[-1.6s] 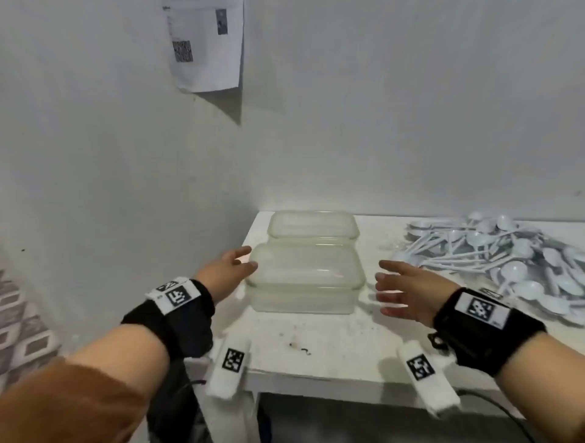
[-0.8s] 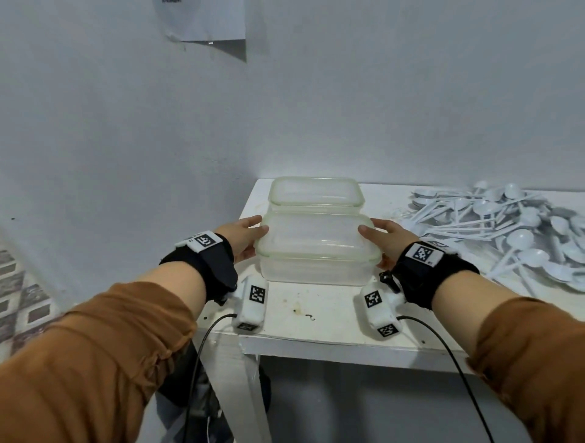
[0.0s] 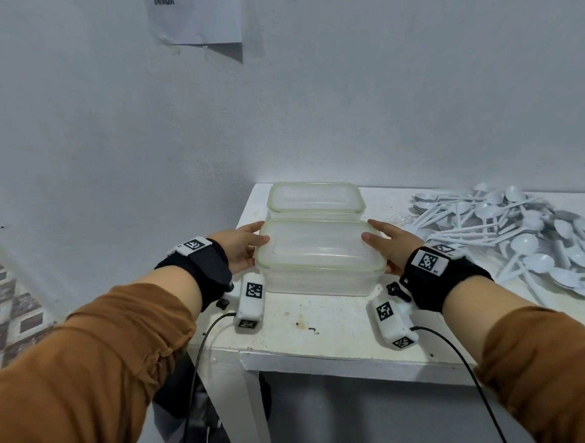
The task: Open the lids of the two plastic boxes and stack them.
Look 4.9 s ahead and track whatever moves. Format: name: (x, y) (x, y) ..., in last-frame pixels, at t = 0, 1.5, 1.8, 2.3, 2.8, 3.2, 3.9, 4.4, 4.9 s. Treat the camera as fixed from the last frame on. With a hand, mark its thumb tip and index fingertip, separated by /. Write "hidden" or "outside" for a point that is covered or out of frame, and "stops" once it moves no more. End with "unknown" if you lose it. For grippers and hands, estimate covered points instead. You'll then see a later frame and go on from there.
clear plastic box: (319, 266) (327, 280) (329, 281) (327, 282) (319, 283) (319, 283) (317, 278) stops
green-rimmed clear lid: (319, 245) (323, 258) (326, 259) (326, 260) (318, 259) (318, 260) (313, 220) (287, 190) (275, 195)
left hand: (267, 242)/(270, 226) (297, 263)/(293, 272) (293, 262)/(295, 269) (292, 263)/(294, 265) (288, 266)/(282, 266) (285, 263)/(285, 272) (269, 217)/(228, 215) (195, 106)/(207, 170) (231, 187)/(232, 170)
right hand: (362, 231)/(368, 218) (340, 239)/(329, 226) (347, 250)/(322, 229) (351, 248)/(321, 226) (331, 231)/(318, 223) (331, 232)/(318, 219) (349, 194)/(331, 173) (334, 208)/(334, 195) (346, 246)/(348, 236)

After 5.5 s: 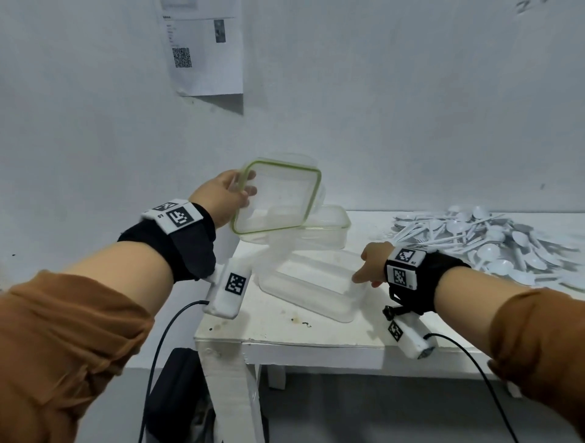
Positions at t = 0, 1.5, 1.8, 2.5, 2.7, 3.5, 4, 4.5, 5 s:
clear plastic box: (313, 281) (317, 256) (310, 266) stops
green-rimmed clear lid: (277, 196) (308, 270) (308, 279) stops
green-rimmed clear lid: (315, 217) (315, 217) (315, 217) (315, 217) (315, 217) (315, 217) (307, 219) (303, 216) (303, 215)
left hand: (243, 193)/(255, 174) (261, 261)/(270, 254) (257, 269)/(268, 263) (262, 247)/(262, 253) (262, 246)/(262, 251) (256, 215)/(254, 217) (272, 217)/(272, 218) (270, 212)/(271, 211) (271, 212)/(275, 212)
right hand: (354, 279)/(365, 269) (372, 247)/(358, 225) (358, 256)/(357, 243) (354, 247)/(351, 247) (354, 245)/(353, 244) (351, 211)/(351, 210) (334, 214)/(338, 217) (324, 206)/(332, 209) (326, 207)/(331, 206)

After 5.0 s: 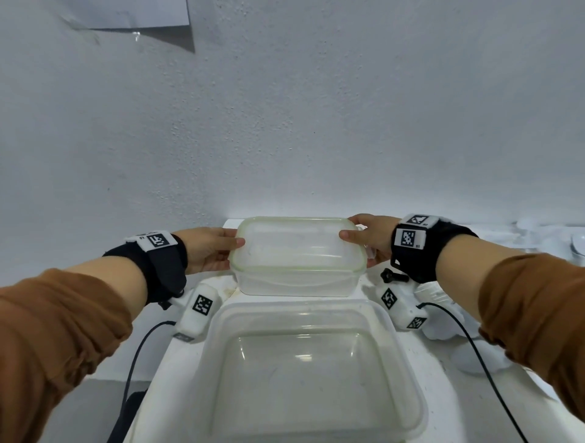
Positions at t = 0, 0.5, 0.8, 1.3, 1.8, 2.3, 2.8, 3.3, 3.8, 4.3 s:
clear plastic box: (298, 265) (299, 265) (297, 264) (290, 257) (286, 258) stops
green-rimmed clear lid: (298, 244) (299, 244) (297, 243) (287, 235) (282, 237) (281, 236) (280, 237) (275, 194) (267, 175) (244, 164)
left hand: (245, 243)/(253, 240) (243, 237)/(247, 245) (243, 250)/(239, 259) (246, 240)/(239, 253) (242, 234)/(238, 244) (240, 234)/(240, 245) (239, 231)/(230, 247) (229, 179)/(220, 204) (173, 118)/(181, 171) (168, 176)/(185, 169)
right hand: (336, 233)/(342, 227) (337, 231)/(342, 215) (332, 234)/(328, 212) (312, 231)/(313, 215) (296, 222)/(299, 230) (292, 218)/(308, 226) (291, 220)/(312, 226) (299, 178)/(306, 171) (293, 179)/(288, 168) (304, 198)/(314, 187)

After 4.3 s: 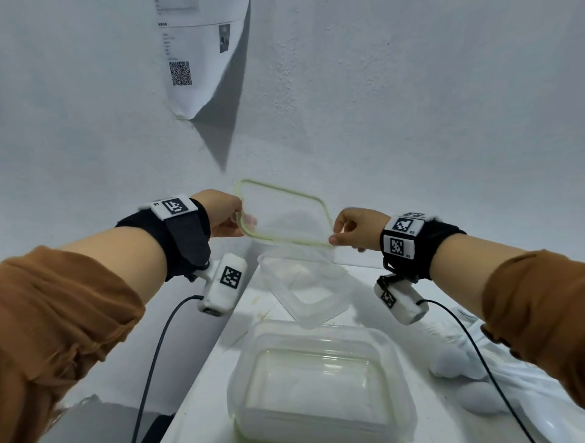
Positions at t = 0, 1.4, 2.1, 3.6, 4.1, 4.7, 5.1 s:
clear plastic box: (306, 287) (338, 264) (311, 287) (320, 299) stops
green-rimmed clear lid: (284, 213) (280, 206) (306, 299) (320, 310) stops
left hand: (232, 219)/(244, 215) (233, 200)/(239, 190) (252, 294)/(263, 287) (249, 318)/(244, 337) (250, 341)/(245, 372) (261, 310)/(267, 315) (443, 350)/(442, 347)
right hand: (327, 241)/(336, 233) (396, 249)/(375, 236) (361, 277)/(354, 259) (383, 312)/(391, 343) (383, 340)/(381, 358) (443, 338)/(442, 345) outside

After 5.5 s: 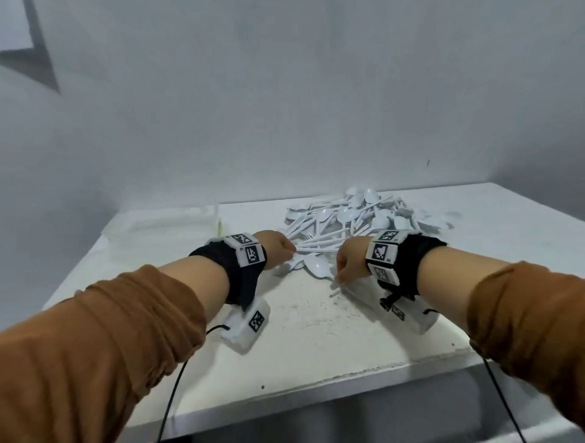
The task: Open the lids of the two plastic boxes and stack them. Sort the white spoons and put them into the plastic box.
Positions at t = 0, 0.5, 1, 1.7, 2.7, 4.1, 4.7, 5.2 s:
bunch of white plastic spoons: hidden hidden (323, 250) (314, 233) (310, 222) (362, 233) (373, 233) (376, 234)
bunch of white plastic spoons: hidden (320, 263) (375, 239) (356, 262) (405, 207) (423, 235) (426, 240) (436, 217)
left hand: (293, 249)/(296, 250) (290, 245)/(291, 239) (309, 249)/(317, 244) (309, 235)/(312, 234) (302, 235)/(309, 207) (360, 245)/(352, 255) (372, 270)/(357, 269) (359, 274)/(359, 275)
right hand: (331, 279)/(344, 276) (327, 262)/(332, 265) (385, 253)/(391, 257) (375, 284)/(382, 284) (420, 226)/(416, 224) (434, 254)/(431, 252) (434, 264)/(436, 261) (433, 238)/(442, 243)

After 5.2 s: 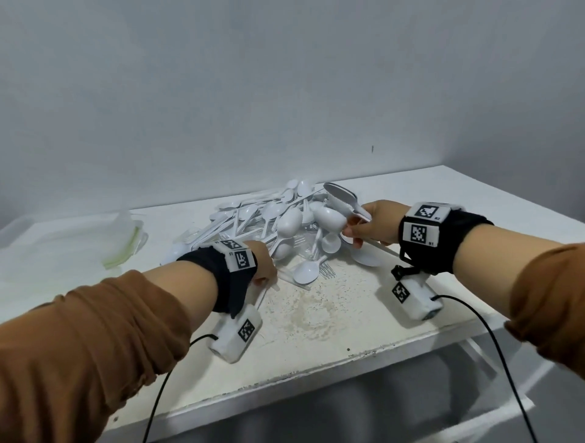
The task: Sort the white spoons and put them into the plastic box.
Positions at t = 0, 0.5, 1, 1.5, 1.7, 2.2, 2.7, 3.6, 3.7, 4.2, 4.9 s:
bunch of white plastic spoons: (283, 231) (257, 215) (233, 218) (239, 211) (254, 201) (289, 206) (287, 202) (276, 198) (277, 203) (284, 205) (261, 189)
bunch of white plastic spoons: (343, 208) (316, 248) (307, 256) (306, 259) (306, 254) (357, 174) (362, 168) (323, 188) (322, 189) (317, 179) (314, 157)
left hand: (268, 276)/(260, 278) (256, 249)/(261, 258) (236, 244)/(234, 263) (241, 230)/(238, 253) (259, 219)/(255, 239) (280, 231)/(275, 222) (278, 218)/(268, 229) (288, 216)/(270, 225) (285, 228)/(269, 228) (277, 230)/(268, 233) (269, 201)/(267, 220)
right hand: (341, 231)/(350, 237) (322, 259)/(328, 263) (320, 264)/(325, 266) (320, 265)/(327, 262) (318, 263)/(319, 260) (344, 201)/(351, 204) (361, 186)/(365, 198) (344, 203)/(343, 202) (340, 203)/(332, 202) (329, 203)/(322, 192) (314, 181)/(322, 180)

